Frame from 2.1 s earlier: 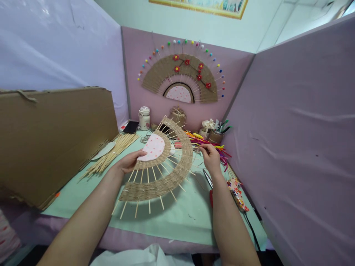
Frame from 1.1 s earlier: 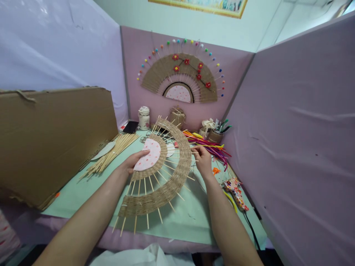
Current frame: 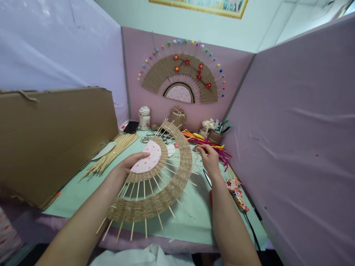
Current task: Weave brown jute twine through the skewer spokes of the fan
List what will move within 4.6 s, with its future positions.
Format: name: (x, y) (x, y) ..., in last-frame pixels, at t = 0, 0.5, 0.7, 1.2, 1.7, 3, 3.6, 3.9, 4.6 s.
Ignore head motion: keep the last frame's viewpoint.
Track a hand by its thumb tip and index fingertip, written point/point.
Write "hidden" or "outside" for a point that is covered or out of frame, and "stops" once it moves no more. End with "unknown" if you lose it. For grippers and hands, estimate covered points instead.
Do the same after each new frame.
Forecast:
woven jute and skewer fan: (161, 166) (163, 168) (163, 168) (166, 176) (167, 176) (158, 176) (158, 178) stops
jute twine weaving strand: (195, 147) (194, 149) (195, 149) (200, 146) (198, 148) (186, 135) (187, 133) (187, 134) (182, 136)
left hand: (150, 157)/(156, 156) (152, 158)/(158, 158) (152, 158)/(157, 158) (157, 164)/(159, 164) (157, 163)/(159, 165) (148, 166)/(151, 166) (148, 167)/(152, 168) stops
right hand: (198, 148)/(197, 149) (196, 149)/(195, 151) (198, 148)/(196, 150) (202, 147)/(202, 148) (196, 148)/(196, 150) (188, 134)/(187, 136) (189, 133)/(189, 134) (191, 132)/(190, 134) (183, 137)/(184, 139)

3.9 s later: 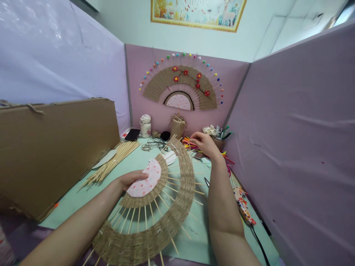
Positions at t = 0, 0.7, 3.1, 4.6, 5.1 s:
woven jute and skewer fan: (159, 188) (160, 189) (164, 194) (170, 199) (173, 196)
jute twine weaving strand: (187, 141) (182, 143) (182, 146) hidden hidden
left hand: (149, 177)/(152, 178) (150, 178)/(153, 178) (152, 182)/(157, 182) (161, 185)/(163, 187) (192, 150)/(190, 152)
right hand: (191, 140)/(191, 142) (183, 144)/(185, 146) (181, 146)/(179, 148) unknown

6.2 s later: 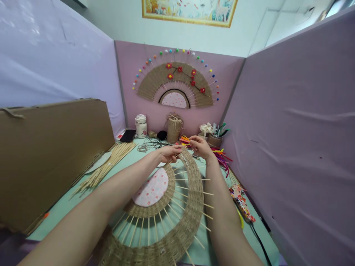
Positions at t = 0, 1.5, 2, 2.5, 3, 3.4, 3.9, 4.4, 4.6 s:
woven jute and skewer fan: (166, 198) (153, 198) (152, 203) (153, 203) (153, 203) (153, 203) (146, 192) (134, 192) (131, 193)
jute twine weaving strand: (187, 143) (176, 159) (174, 160) (176, 158) (176, 161) (176, 164) (172, 147) (174, 136) (172, 130)
left hand: (184, 152)/(185, 148) (164, 154)/(164, 153) (160, 159)/(161, 156) (173, 159)/(178, 154) (163, 152)/(165, 147) (167, 155)/(166, 155) (161, 138)/(161, 140) (155, 134)/(155, 136) (154, 133)/(155, 134)
right hand: (190, 140)/(190, 140) (176, 157)/(181, 158) (176, 161)/(180, 162) (176, 158)/(180, 161) (179, 161)/(182, 163) (179, 162)/(182, 164) (176, 149)/(181, 152) (178, 135)/(182, 140) (178, 130)/(181, 134)

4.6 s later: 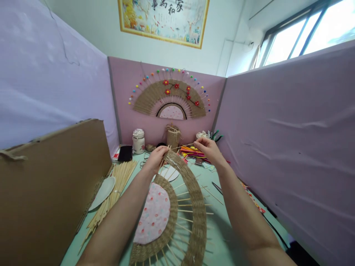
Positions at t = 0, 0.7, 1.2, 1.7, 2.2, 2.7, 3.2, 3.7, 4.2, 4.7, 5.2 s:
woven jute and skewer fan: (173, 218) (167, 223) (171, 221) (171, 223) stops
jute twine weaving strand: (187, 144) (178, 158) (180, 159) (180, 156) (181, 164) (181, 165) (182, 164) (183, 165) (182, 167) (184, 169) (184, 163)
left hand: (169, 149)/(170, 149) (167, 148)/(171, 148) (166, 150)/(172, 150) (165, 150)/(170, 150) (165, 151)/(170, 150) (164, 153)/(173, 150) (161, 152)/(173, 154) (165, 155)/(174, 155) stops
right hand: (194, 144)/(196, 146) (180, 164)/(182, 163) (183, 166)/(182, 165) (186, 158)/(186, 160) (184, 166)/(185, 170) (182, 168)/(182, 171) (184, 166)/(184, 168) (184, 167)/(186, 168) (179, 175)/(180, 176) (186, 180)/(186, 179) (188, 162)/(185, 165)

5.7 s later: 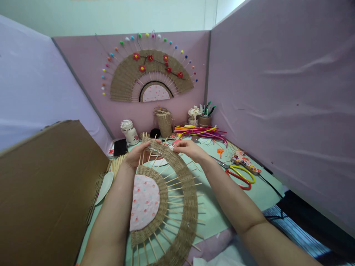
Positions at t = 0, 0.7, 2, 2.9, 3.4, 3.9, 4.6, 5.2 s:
floral hot glue gun: (243, 161) (243, 161) (250, 143) (239, 150) (238, 155) (237, 159) stops
left hand: (151, 142)/(161, 139) (151, 142)/(160, 139) (153, 141)/(161, 141) (153, 142)/(161, 142) (152, 143)/(160, 142) (152, 143)/(161, 141) (155, 147)/(160, 145) (156, 155)/(155, 153)
right hand: (173, 149)/(174, 151) (175, 147)/(176, 150) (251, 148)/(245, 150) (236, 159)/(234, 152) (212, 146)/(210, 143) (174, 146)/(174, 149) (173, 154)/(173, 156) (178, 160)/(178, 163)

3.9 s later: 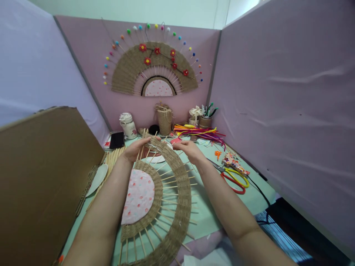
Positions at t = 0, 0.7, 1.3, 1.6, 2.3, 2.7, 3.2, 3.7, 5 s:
woven jute and skewer fan: (158, 197) (158, 198) (160, 197) (161, 196) (161, 198) (160, 189) (161, 185) (161, 190) (161, 184)
loose tangle of jute twine: (164, 108) (164, 108) (164, 108) (164, 108) (164, 108) (161, 108) (163, 105) (178, 95) (176, 123)
left hand: (152, 139)/(160, 138) (153, 143)/(159, 142) (154, 152)/(153, 149) (155, 154)/(153, 151) (154, 149)/(151, 151) stops
right hand: (174, 144)/(172, 147) (171, 152)/(171, 154) (175, 159)/(175, 162) (174, 160)/(174, 162) (179, 119)/(179, 120) (166, 103)/(167, 104) (169, 99)/(169, 100) (192, 80)/(191, 80) (178, 123)/(179, 122)

